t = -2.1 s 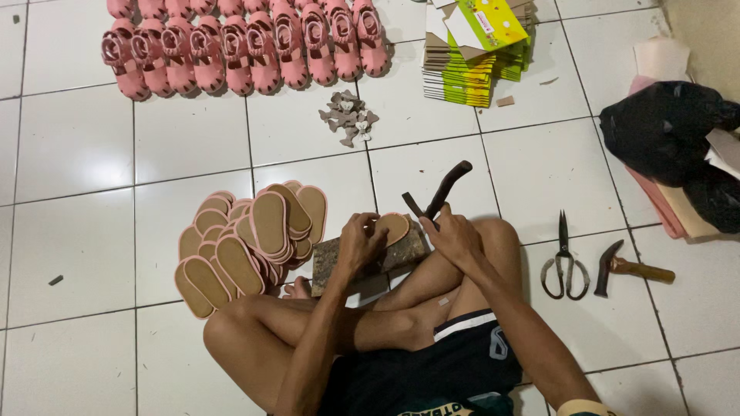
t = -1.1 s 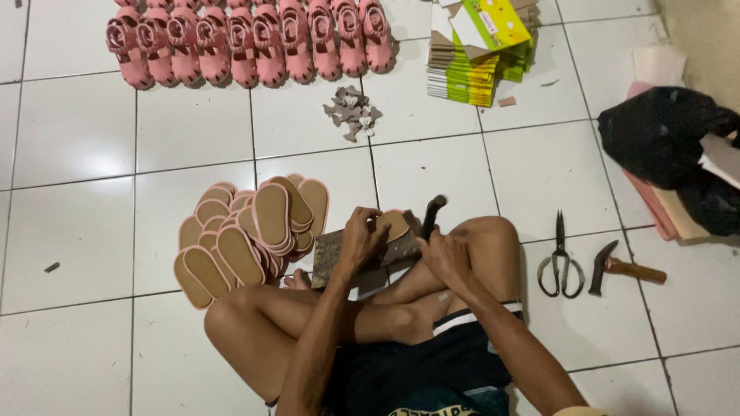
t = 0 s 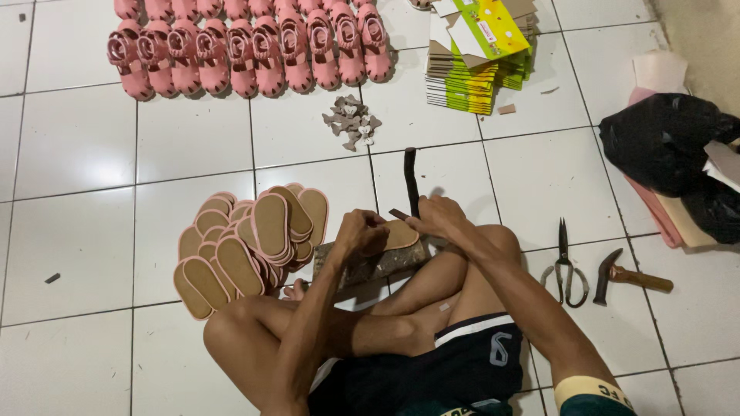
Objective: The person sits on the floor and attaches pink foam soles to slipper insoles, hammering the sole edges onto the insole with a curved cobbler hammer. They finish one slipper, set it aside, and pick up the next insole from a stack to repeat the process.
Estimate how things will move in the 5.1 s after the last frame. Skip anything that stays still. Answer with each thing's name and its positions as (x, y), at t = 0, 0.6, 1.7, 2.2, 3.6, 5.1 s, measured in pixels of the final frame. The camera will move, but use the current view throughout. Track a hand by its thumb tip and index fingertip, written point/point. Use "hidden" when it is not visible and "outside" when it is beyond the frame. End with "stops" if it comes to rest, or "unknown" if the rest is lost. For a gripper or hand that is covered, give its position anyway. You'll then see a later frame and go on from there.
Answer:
dark curved cobbler hammer: (413, 191) (403, 189) (405, 193) (407, 192) (410, 206) (406, 194)
right hand: (407, 222)/(424, 221) (405, 223)/(422, 218) (403, 227)/(418, 221) (403, 226)/(420, 221) (401, 235)/(416, 231) (399, 232)/(411, 231)

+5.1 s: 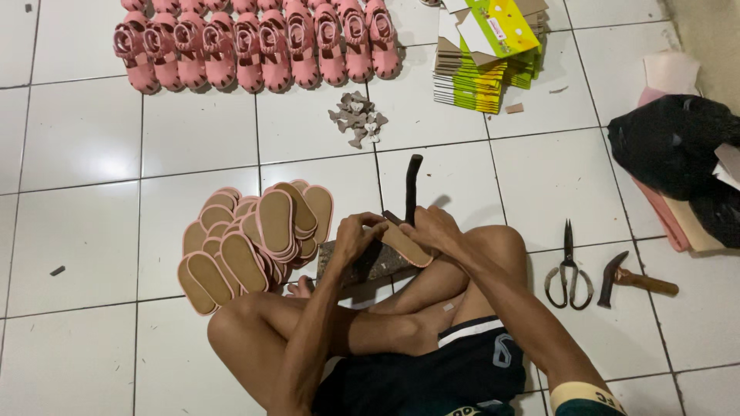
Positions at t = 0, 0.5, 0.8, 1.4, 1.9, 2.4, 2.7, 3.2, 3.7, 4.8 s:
left hand: (385, 225)/(382, 222) (385, 224)/(382, 222) (386, 225)/(382, 222) (387, 227)/(381, 222) (386, 226)/(381, 223) (389, 225)/(384, 220) (389, 225)/(384, 222) (389, 228)/(384, 225) (389, 227)/(384, 222) (392, 227)/(372, 210)
right hand: (403, 230)/(415, 230) (406, 231)/(419, 234) (409, 233)/(426, 229) (405, 225)/(422, 223) (407, 226)/(422, 229) (411, 221)/(423, 224) (408, 223)/(422, 220) (411, 228)/(430, 224) stops

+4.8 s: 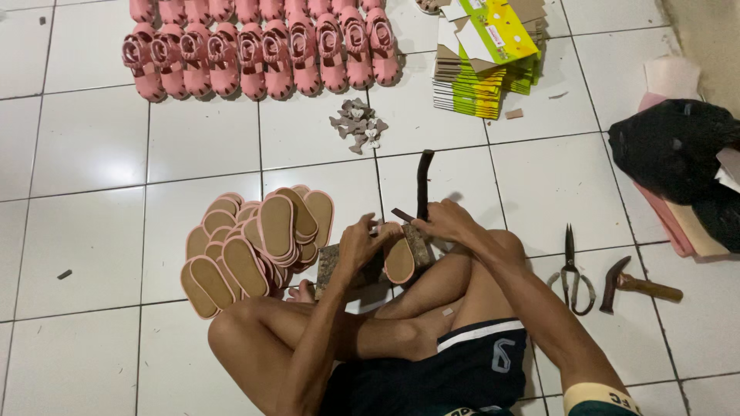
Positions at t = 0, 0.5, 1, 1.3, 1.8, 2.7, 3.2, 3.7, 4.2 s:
dark curved cobbler hammer: (422, 190) (416, 196) (412, 192) (409, 197) (420, 194) (419, 199) (418, 197) (427, 190) (428, 192)
left hand: (393, 232)/(374, 215) (393, 227)/(385, 225) (395, 228)/(389, 226) (395, 228)/(387, 227) (397, 229)/(391, 223) (397, 230)/(392, 228) (397, 231)/(392, 229) (403, 227)/(394, 221) (401, 221)/(396, 221)

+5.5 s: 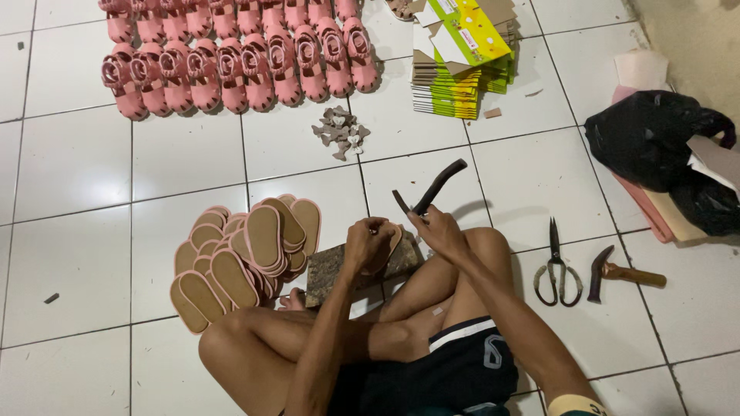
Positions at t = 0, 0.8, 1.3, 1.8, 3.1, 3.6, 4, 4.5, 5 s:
dark curved cobbler hammer: (431, 192) (414, 200) (407, 195) (406, 190) (398, 195) (408, 187) (401, 198) (396, 191) (404, 194)
left hand: (393, 228)/(385, 221) (392, 227)/(385, 225) (393, 230)/(386, 228) (394, 230)/(386, 227) (395, 229)/(383, 233) (392, 233)/(381, 226) (393, 231)/(384, 225) (390, 232)/(379, 225) (384, 241)/(370, 228)
right hand: (408, 216)/(419, 221) (409, 234)/(423, 227) (402, 229)/(418, 218) (405, 226)/(420, 223) (403, 227)/(416, 215) (407, 221)/(419, 218) (402, 230)/(418, 224) (398, 224)/(414, 225) (401, 224)/(417, 216)

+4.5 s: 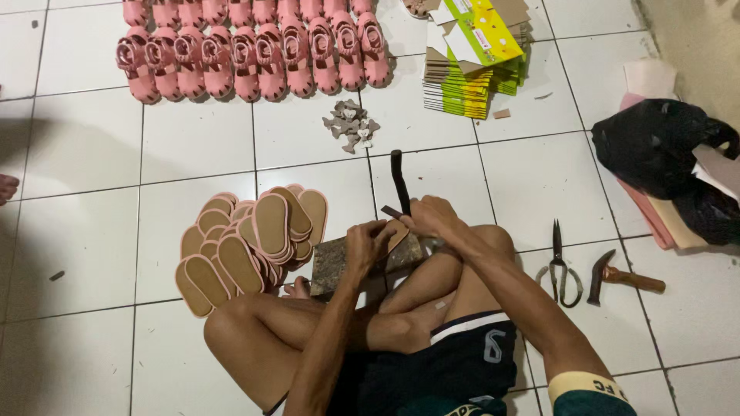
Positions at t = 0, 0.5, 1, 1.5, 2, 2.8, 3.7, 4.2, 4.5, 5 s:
dark curved cobbler hammer: (401, 187) (409, 190) (408, 205) (418, 212) (397, 221) (398, 214) (408, 227) (394, 221) (402, 215) (416, 215)
tan insole with pink backing: (391, 237) (388, 236) (379, 240) (383, 236) (384, 239) (388, 241) (387, 248) (385, 249) (386, 246) (370, 242)
left hand: (393, 227)/(383, 220) (387, 236)/(374, 222) (386, 241)/(355, 221) (381, 246)/(356, 230) (393, 247)/(365, 230) (385, 241)/(368, 228) (382, 252)/(373, 237) (379, 246)/(374, 230) (381, 247)/(372, 230) (368, 258)/(377, 246)
right hand: (402, 220)/(418, 222) (405, 219)/(421, 213) (402, 233)/(416, 229) (406, 240)/(420, 240) (399, 245)/(408, 244) (396, 239)/(409, 240) (407, 243)/(419, 247) (401, 241)/(411, 243) (400, 233)/(412, 238) (406, 234)/(417, 231)

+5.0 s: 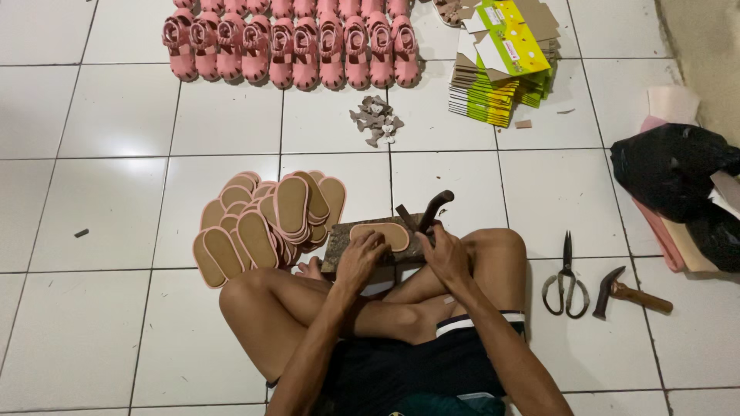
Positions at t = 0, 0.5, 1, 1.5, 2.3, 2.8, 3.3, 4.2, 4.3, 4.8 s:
dark curved cobbler hammer: (429, 215) (419, 208) (436, 214) (416, 212) (403, 216) (404, 228) (442, 217) (468, 242) (475, 246) (487, 248)
tan insole with pink backing: (380, 237) (380, 236) (392, 246) (393, 246) (393, 250) (393, 251) (380, 242) (383, 288) (386, 290) (391, 292)
left hand: (377, 253)/(387, 242) (375, 243)/(369, 231) (397, 244)/(374, 219) (398, 248)/(381, 221) (400, 247)/(381, 229) (399, 246)/(379, 229) (371, 252)/(367, 241) (382, 285)/(377, 256) (385, 287)/(381, 256) (390, 290)/(384, 256)
right hand: (418, 232)/(428, 230) (410, 228)/(423, 231) (420, 232)/(425, 230) (413, 235)/(421, 224) (403, 235)/(411, 240) (401, 241)/(408, 244) (421, 230)/(432, 223) (424, 271)/(428, 270) (426, 269)/(428, 268) (436, 271)/(438, 267)

